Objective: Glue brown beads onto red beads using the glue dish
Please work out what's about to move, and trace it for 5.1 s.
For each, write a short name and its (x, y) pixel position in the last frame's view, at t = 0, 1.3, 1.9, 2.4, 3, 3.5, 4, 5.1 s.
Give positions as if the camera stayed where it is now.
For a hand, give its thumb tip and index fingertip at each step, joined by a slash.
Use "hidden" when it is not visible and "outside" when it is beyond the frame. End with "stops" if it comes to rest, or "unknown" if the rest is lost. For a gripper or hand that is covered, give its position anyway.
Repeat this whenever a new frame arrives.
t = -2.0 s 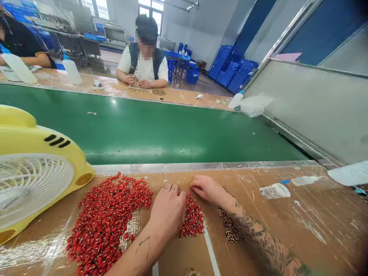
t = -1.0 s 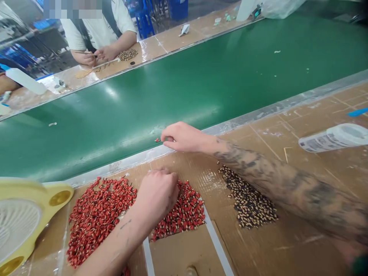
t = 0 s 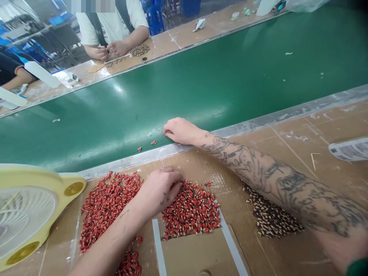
red bead with brown tip: (164, 134) (111, 151) stops
left hand: (179, 183)/(183, 189) (178, 181)/(182, 188) (187, 131)/(190, 135) (185, 177)/(185, 184) (202, 136)/(203, 142) (177, 153)/(182, 153) (176, 179)/(183, 185) (191, 131)/(194, 133)
right hand: (168, 133)/(167, 136) (199, 160)/(197, 164) (206, 149)/(204, 152) (204, 172)/(203, 177) (200, 189)/(202, 193) (200, 192)/(204, 196) (196, 200)/(193, 202) (233, 113)/(229, 117)

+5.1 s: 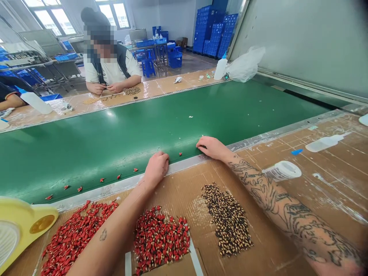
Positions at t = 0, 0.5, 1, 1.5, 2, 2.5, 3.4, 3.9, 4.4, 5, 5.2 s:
left hand: (167, 160)/(170, 162) (149, 220)/(154, 219) (152, 203)/(158, 205) (152, 173)/(155, 177) (158, 177)/(164, 175) (181, 156)/(186, 157) (165, 196)/(169, 202) (165, 189)/(170, 188) (167, 181)/(173, 183) (184, 155)/(188, 154) (168, 163)/(172, 162)
right hand: (198, 146)/(196, 149) (182, 232)/(176, 225) (181, 190)/(180, 192) (179, 171)/(176, 171) (183, 168)/(183, 173) (197, 160)/(193, 160) (196, 214)/(198, 221) unknown

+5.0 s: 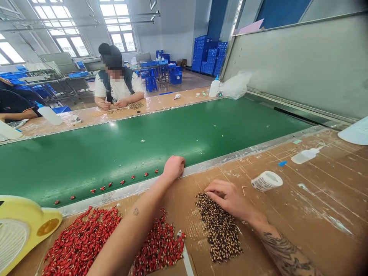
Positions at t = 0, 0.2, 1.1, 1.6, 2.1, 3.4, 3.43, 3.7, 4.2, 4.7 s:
left hand: (181, 164)/(185, 164) (166, 171)/(169, 170) (175, 175)/(175, 179) (172, 165)/(172, 169) (153, 195)/(154, 200) (153, 194)/(157, 202) (154, 191)/(157, 199) (164, 182)/(165, 189) (183, 168)/(184, 171) (166, 160)/(168, 161)
right hand: (208, 191)/(205, 195) (193, 204)/(190, 207) (185, 162)/(183, 166) (189, 161)/(186, 163) (192, 164)/(188, 165) (188, 162)/(184, 163) (189, 162)/(186, 162) (187, 163)/(184, 165) (194, 174)/(190, 176) (181, 191)/(175, 187)

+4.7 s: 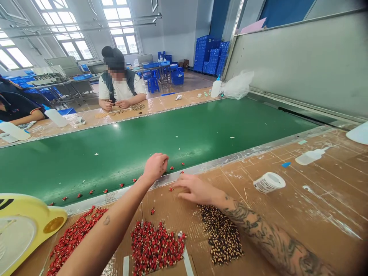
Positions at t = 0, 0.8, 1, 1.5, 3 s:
left hand: (167, 162)/(169, 163) (181, 171)/(183, 176) (180, 166)/(181, 169) (133, 218)/(136, 224) (180, 169)/(180, 172)
right hand: (181, 193)/(175, 189) (191, 166)/(188, 170) (186, 165)/(184, 168) (153, 215)/(154, 220) (195, 172)/(191, 175)

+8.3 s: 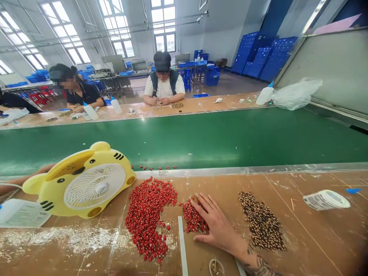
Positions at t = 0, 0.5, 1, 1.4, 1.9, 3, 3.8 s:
small pile of red beads with brown tips: (194, 215) (205, 219) (208, 216) (207, 214) (198, 207) (202, 208) (204, 209)
right hand: (194, 238)/(191, 199) (212, 236)/(200, 203) (213, 231)/(204, 203) (213, 220)/(208, 205) (209, 197)/(209, 199) (181, 165)/(179, 162) (215, 231)/(204, 193)

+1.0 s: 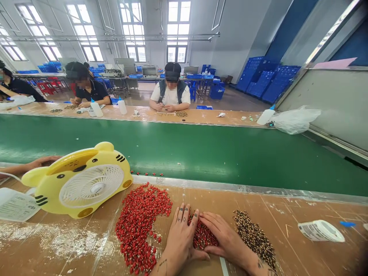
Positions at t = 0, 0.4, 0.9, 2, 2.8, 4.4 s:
small pile of red beads with brown tips: (202, 234) (202, 231) (193, 222) (197, 223) (198, 225) hidden
left hand: (207, 260)/(197, 211) (205, 249)/(200, 216) (203, 237)/(197, 214) (203, 239)/(198, 217) (196, 236)/(194, 209) (195, 223)/(195, 218)
right hand: (206, 250)/(199, 219) (207, 239)/(203, 221) (204, 213)/(204, 214) (179, 176)/(177, 172) (209, 250)/(200, 208) (194, 198)/(190, 197)

